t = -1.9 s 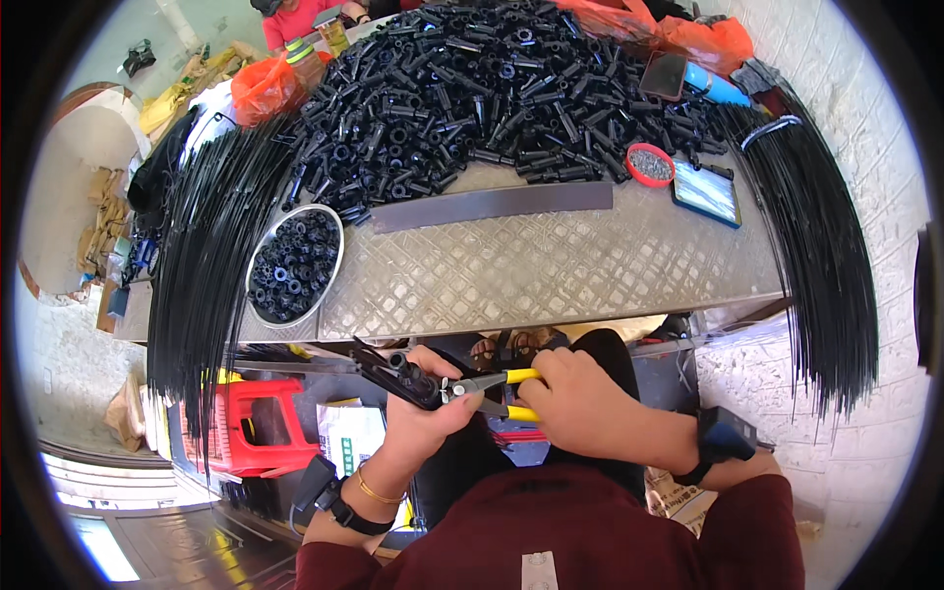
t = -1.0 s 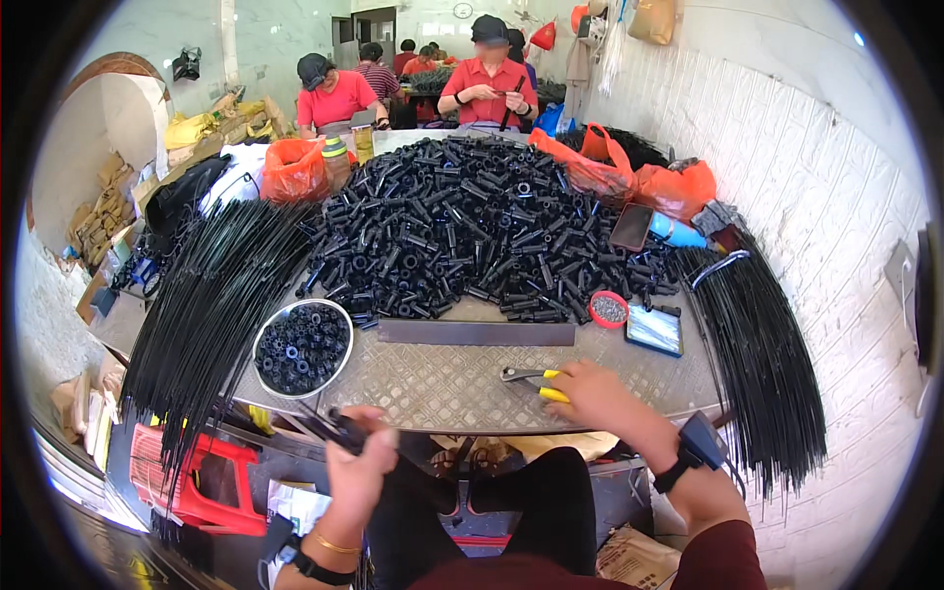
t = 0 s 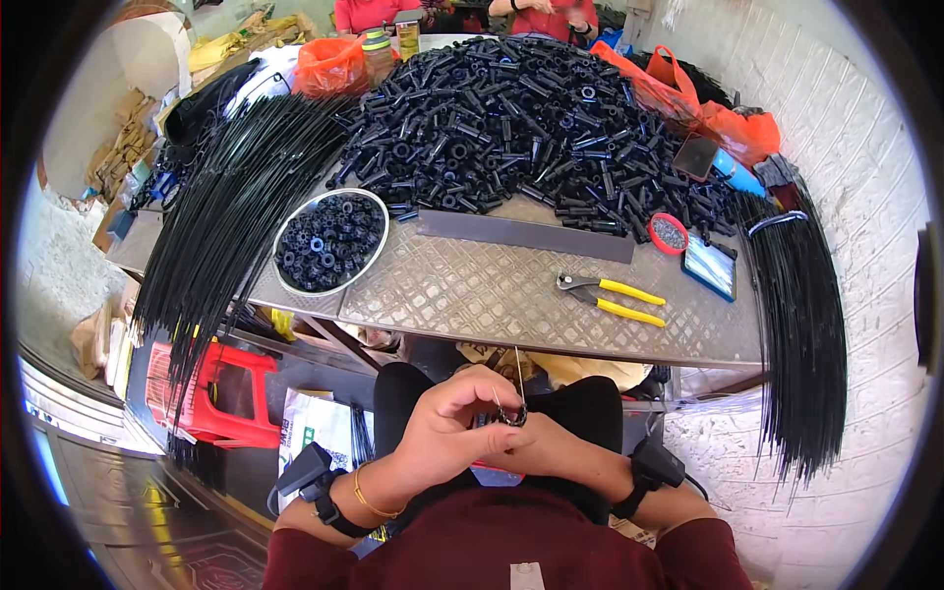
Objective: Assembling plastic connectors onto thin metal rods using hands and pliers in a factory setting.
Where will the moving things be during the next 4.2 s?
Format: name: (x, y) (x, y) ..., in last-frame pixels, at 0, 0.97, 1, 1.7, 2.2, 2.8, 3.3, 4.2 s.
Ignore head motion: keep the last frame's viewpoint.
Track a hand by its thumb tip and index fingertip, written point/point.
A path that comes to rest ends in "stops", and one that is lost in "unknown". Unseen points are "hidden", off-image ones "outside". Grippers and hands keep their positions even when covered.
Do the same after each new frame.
wired black rod assembly: (504, 420) (500, 419) (498, 416) (492, 411) (485, 422) (490, 430) (481, 424) (492, 421)
black plastic ring connector: hidden hidden hidden hidden hidden hidden (372, 224) (441, 303)
left hand: (519, 439)/(511, 406) (495, 421)/(471, 410) (493, 420)/(472, 407) (357, 266)/(353, 257) (350, 247)/(350, 240) (374, 240)/(380, 224) (365, 231)/(372, 216) (437, 288)/(458, 282)
right hand: (480, 455)/(495, 444) (490, 437)/(480, 420) (489, 434)/(478, 418) (493, 421)/(471, 407) (484, 435)/(468, 422) (486, 445)/(480, 440) (474, 441)/(458, 428) (482, 437)/(464, 427)

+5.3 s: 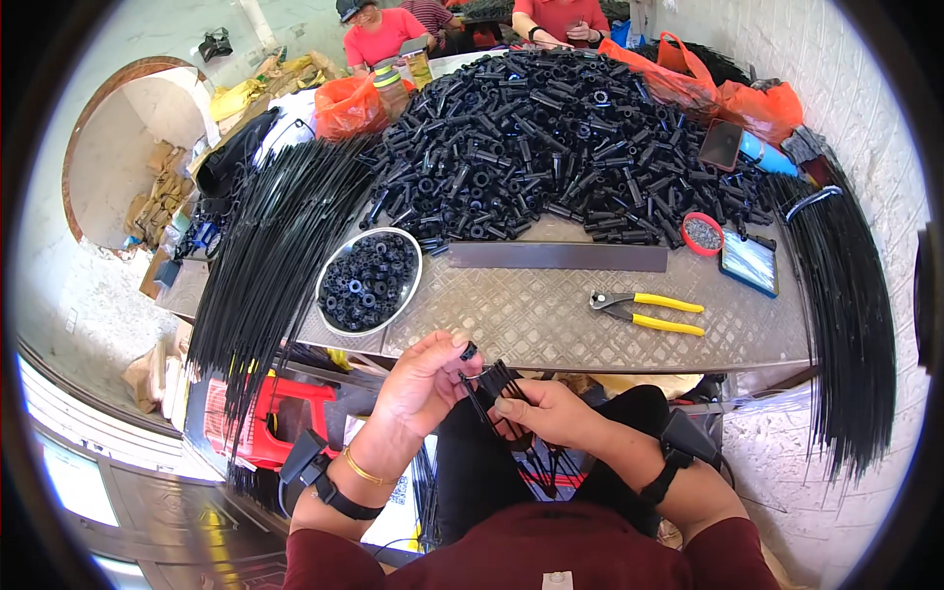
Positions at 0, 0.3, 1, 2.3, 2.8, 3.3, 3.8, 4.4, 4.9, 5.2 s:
wired black rod assembly: (510, 413) (510, 408) (495, 405) (491, 444) (491, 453) (474, 503) (499, 422) (497, 431) (502, 428) (511, 439)
black plastic ring connector: (468, 351) (470, 362) (466, 384) (471, 424) (480, 436) (466, 499) (479, 389) (481, 402) (490, 405) (486, 411)
left hand: (456, 335)/(454, 345) (463, 344)/(451, 356) (473, 402)/(465, 375) (467, 448)/(489, 402) (466, 472)/(510, 391) (441, 506)/(529, 433) (485, 410)/(485, 379) (475, 421)/(492, 397) (498, 432)/(504, 411) (514, 421)/(500, 405)
right hand: (495, 404)/(494, 416) (492, 402)/(491, 412) (489, 423)/(492, 426) (484, 449)/(495, 448) (491, 466)/(505, 465) (475, 521)/(458, 490) (467, 443)/(477, 450) (466, 454)/(475, 460) (470, 450)/(476, 447) (523, 435)/(523, 387)

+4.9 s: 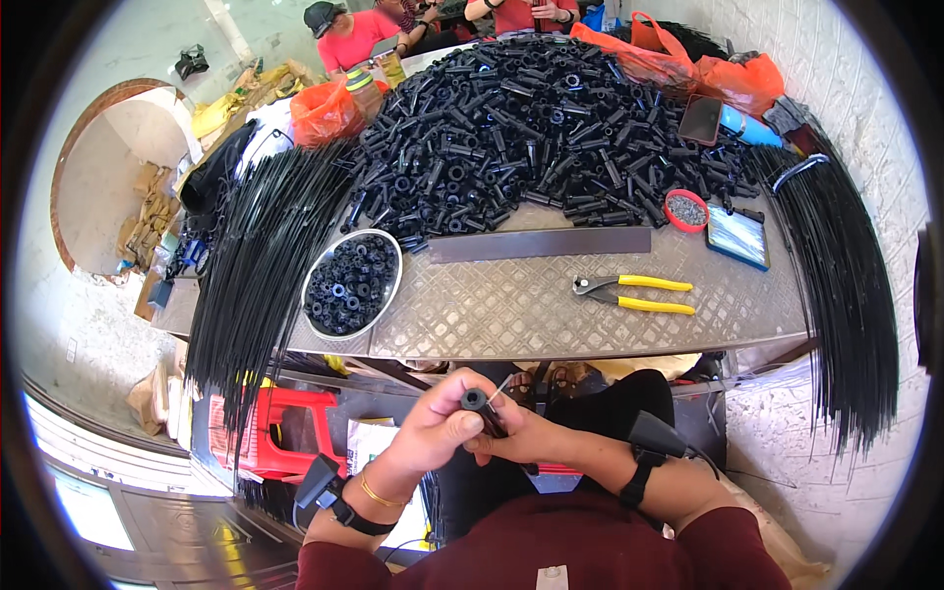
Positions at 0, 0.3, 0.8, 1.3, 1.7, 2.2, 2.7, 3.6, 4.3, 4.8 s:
yellow-handled pliers: (630, 292) (630, 292) (630, 292) (618, 294) (561, 373) (554, 368) (550, 419) (563, 466) (559, 453) (563, 425)
wired black rod assembly: (491, 422) (500, 432) (512, 436) (506, 435) (502, 415) (500, 411) (484, 421) (498, 445) (503, 438) (509, 432)
black plastic ring connector: (474, 400) (473, 405) (487, 410) (486, 400) (479, 381) (473, 387) (463, 408) (484, 430) (484, 428) (462, 416)
left hand: (483, 426)/(490, 404) (503, 414)/(487, 399) (510, 417)/(499, 405) (473, 402)/(525, 392) (461, 372)/(513, 368) (460, 382)/(505, 378) (523, 439)/(511, 401) (521, 490)/(527, 426) (534, 475)/(533, 430) (501, 458)/(509, 399)
right hand: (462, 446)/(470, 442) (511, 427)/(508, 379) (518, 410)/(537, 401) (637, 317)/(644, 295) (611, 367)/(604, 345) (608, 363)/(595, 342) (604, 472)/(570, 418) (591, 470)/(583, 492) (591, 461)/(582, 477) (585, 446)/(581, 448)

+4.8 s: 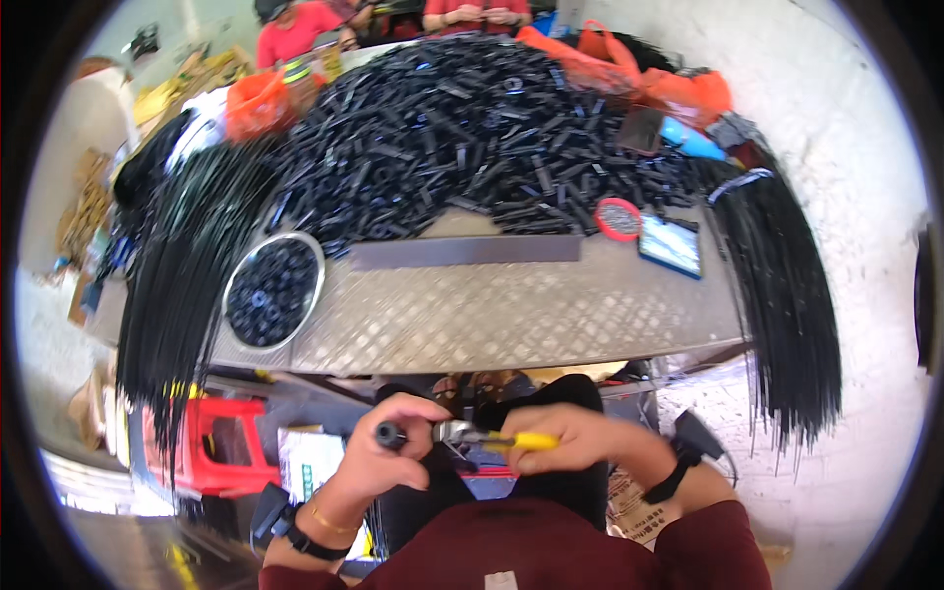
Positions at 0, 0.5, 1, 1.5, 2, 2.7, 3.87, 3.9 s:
yellow-handled pliers: (494, 440) (597, 198) (602, 202) (606, 198) (606, 190) (449, 311) (447, 340) (447, 340)
wired black rod assembly: (440, 450) (438, 421) (433, 425) (429, 434) (430, 438) (438, 457) (451, 470) (451, 471)
black plastic ring connector: (389, 435) (405, 403) (412, 398) (409, 402) (412, 401) (418, 393) (431, 392) (431, 392)
left hand: (433, 477)/(437, 415) (404, 416)/(426, 407) (412, 409)/(434, 402) (410, 412)/(433, 402) (412, 406)/(436, 401) (406, 389)/(436, 350) (415, 389)/(440, 355) (415, 390)/(440, 355)
right hand: (519, 460)/(514, 461) (616, 225)/(617, 209) (624, 229)/(622, 214) (626, 225)/(626, 214) (621, 216)/(630, 210) (453, 353)/(449, 370) (443, 385)/(447, 401) (443, 386)/(448, 402)

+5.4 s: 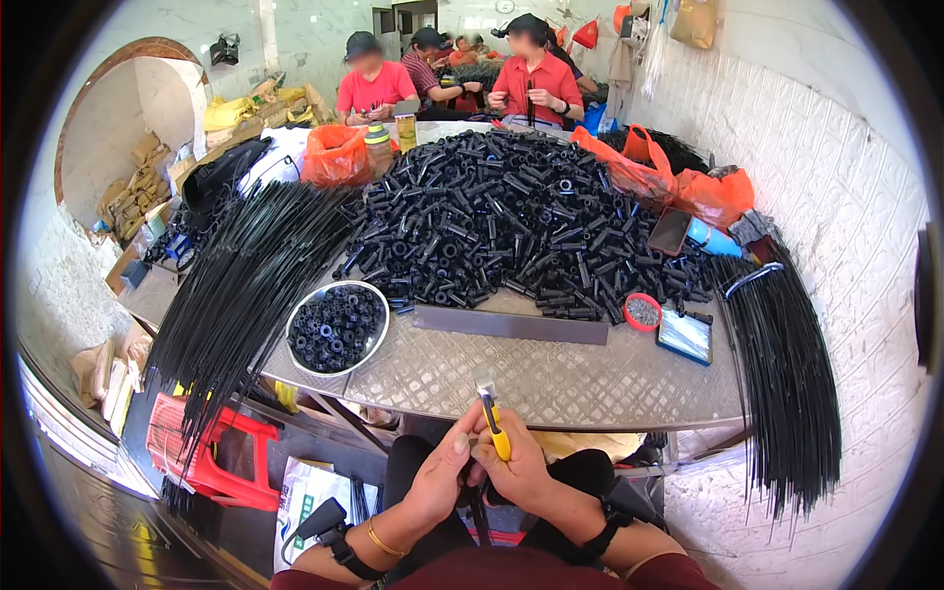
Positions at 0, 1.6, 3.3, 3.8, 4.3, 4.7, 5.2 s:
yellow-handled pliers: (494, 422) (490, 431) (499, 439) (591, 359) (604, 369) stops
wired black rod assembly: (478, 509) (459, 483) (474, 490) hidden hidden hidden hidden
black plastic ring connector: (470, 441) (431, 438) hidden hidden hidden hidden hidden
left hand: (458, 437)/(479, 407) (419, 408)/(459, 409) (442, 416)/(466, 413) unknown
right hand: (470, 451)/(480, 442) (533, 439)/(523, 414) (535, 454)/(532, 442) (602, 379)/(611, 368) (645, 393)/(652, 369) (764, 385)/(773, 388) (786, 378)/(795, 377)

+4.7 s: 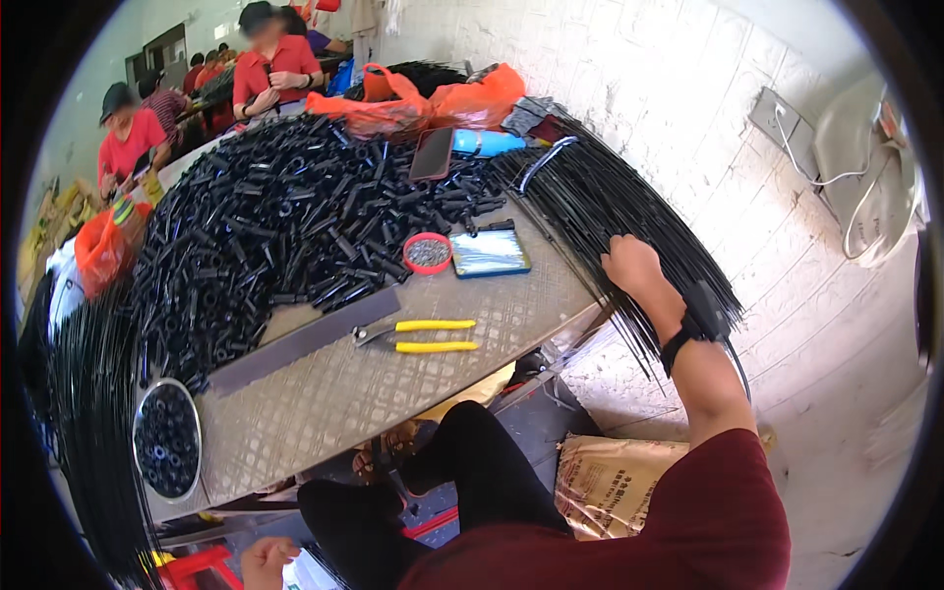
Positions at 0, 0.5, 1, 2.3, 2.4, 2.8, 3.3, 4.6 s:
bunch of loose thin black rods: hidden (652, 249) (643, 262) (661, 222) (668, 205) (694, 91) (591, 109) (432, 489)
left hand: (282, 550)/(286, 549) (432, 391)/(434, 363) (481, 378)/(478, 357) (321, 412)/(324, 403) (321, 412)/(324, 403) (313, 409)/(318, 401) (314, 407)/(317, 396) (403, 485)/(388, 468)
right hand: (605, 261)/(617, 259) (627, 243)/(637, 238) (631, 256)/(635, 254) (664, 229)/(666, 228) (679, 211)/(682, 209) (700, 112)/(700, 118) (532, 146)/(534, 169) (479, 506)/(485, 529)

